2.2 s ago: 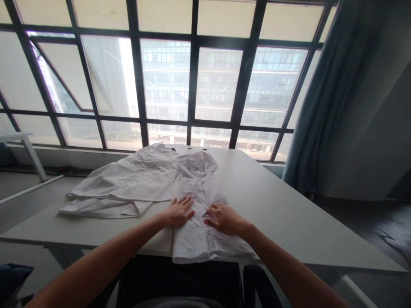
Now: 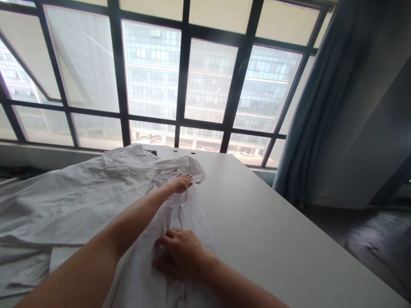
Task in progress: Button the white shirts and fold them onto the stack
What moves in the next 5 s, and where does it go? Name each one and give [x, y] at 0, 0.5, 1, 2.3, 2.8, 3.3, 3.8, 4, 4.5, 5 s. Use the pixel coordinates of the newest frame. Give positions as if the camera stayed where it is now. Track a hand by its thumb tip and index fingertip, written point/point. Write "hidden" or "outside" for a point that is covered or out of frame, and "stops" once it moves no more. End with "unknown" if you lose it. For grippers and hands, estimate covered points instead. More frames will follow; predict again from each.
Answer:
white button-up shirt: [173, 227] [170, 229] [172, 225] [170, 233] [174, 251] [171, 260] [170, 233] [167, 243] [161, 251] [165, 227]
left hand: [190, 184]/[194, 181] [159, 178]/[159, 179] [165, 172]/[159, 174] [172, 195]/[171, 186] [145, 217]/[156, 211] [119, 297]/[153, 278] unknown
right hand: [152, 268]/[158, 249] [153, 267]/[156, 249] [154, 265]/[158, 250] [151, 267]/[157, 248] [216, 222]/[205, 212] [211, 280]/[193, 248] [201, 216]/[201, 230] [192, 222]/[197, 232] [196, 252]/[211, 264] [196, 233]/[204, 235]

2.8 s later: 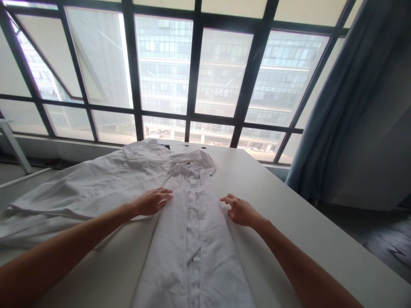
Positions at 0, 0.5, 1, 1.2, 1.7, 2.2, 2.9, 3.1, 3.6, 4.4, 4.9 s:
white button-up shirt: [191, 233] [192, 237] [190, 216] [187, 225] [184, 230] [185, 211] [184, 214] [185, 213] [193, 241] [193, 235] [188, 221]
left hand: [166, 203]/[175, 198] [154, 259]/[179, 249] unknown
right hand: [230, 211]/[219, 201] [228, 255]/[211, 229] [218, 202]/[217, 215] [208, 208]/[212, 218] [215, 231]/[227, 243] [213, 218]/[219, 220] [193, 218]/[195, 200] [194, 225]/[199, 205] [201, 216]/[201, 204] [209, 205]/[210, 194] [199, 222]/[197, 208]

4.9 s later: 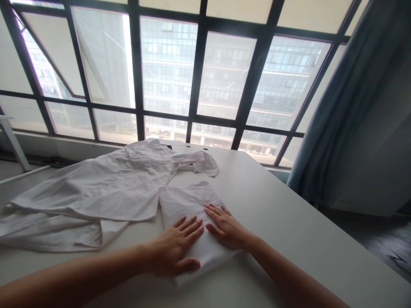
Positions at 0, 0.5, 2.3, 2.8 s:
white button-up shirt: [195, 222] [189, 253] [276, 194] [283, 197]
white button-up shirt: [110, 181] [110, 181] [110, 181] [102, 183]
left hand: [201, 270]/[209, 230] [190, 225]/[194, 210] [169, 205]/[166, 195] [153, 197]/[150, 195]
right hand: [206, 223]/[203, 209] [199, 224]/[197, 207] [267, 203]/[271, 200] [261, 197]/[267, 194]

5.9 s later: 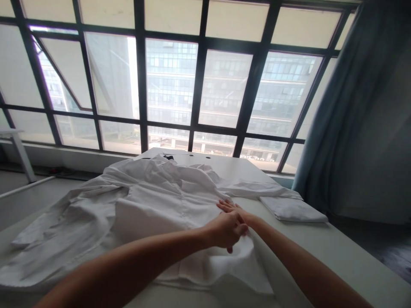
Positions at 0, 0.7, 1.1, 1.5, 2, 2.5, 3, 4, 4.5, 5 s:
white button-up shirt: [183, 214] [205, 230] [205, 230] [204, 230] [206, 233] [202, 244] [200, 248] [200, 230] stops
left hand: [247, 229]/[245, 232] [173, 225]/[175, 213] [140, 196]/[136, 194] [139, 195]/[143, 187] [146, 223]/[162, 218] [123, 243]/[130, 250] [150, 287]/[173, 235] [191, 201]/[188, 201] [200, 196]/[195, 198] [202, 195]/[196, 200]
right hand: [222, 221]/[216, 205] [242, 217]/[241, 207] unknown

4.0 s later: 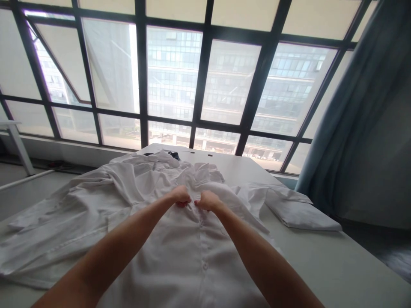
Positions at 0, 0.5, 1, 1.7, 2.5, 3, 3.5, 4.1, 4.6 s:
left hand: [191, 204]/[188, 204] [201, 198]/[196, 200] [203, 197]/[196, 203] [201, 198]/[196, 203] [205, 194]/[196, 204] [203, 194]/[195, 200] [197, 196]/[198, 196] [183, 174]/[182, 179] [189, 175]/[187, 175]
right hand: [195, 204]/[199, 205] [201, 195]/[205, 200] [198, 198]/[200, 203] [201, 198]/[200, 201] [198, 200]/[199, 200] [198, 198]/[199, 201] [201, 199]/[202, 204] [200, 201]/[198, 199] [197, 191]/[198, 189]

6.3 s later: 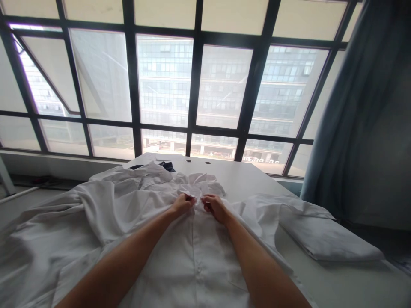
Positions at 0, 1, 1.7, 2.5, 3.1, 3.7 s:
right hand: [201, 200]/[203, 203] [194, 203]/[196, 204] [194, 202]/[193, 202] [197, 203]/[195, 203] [195, 205]/[194, 205] [195, 198]/[200, 203]

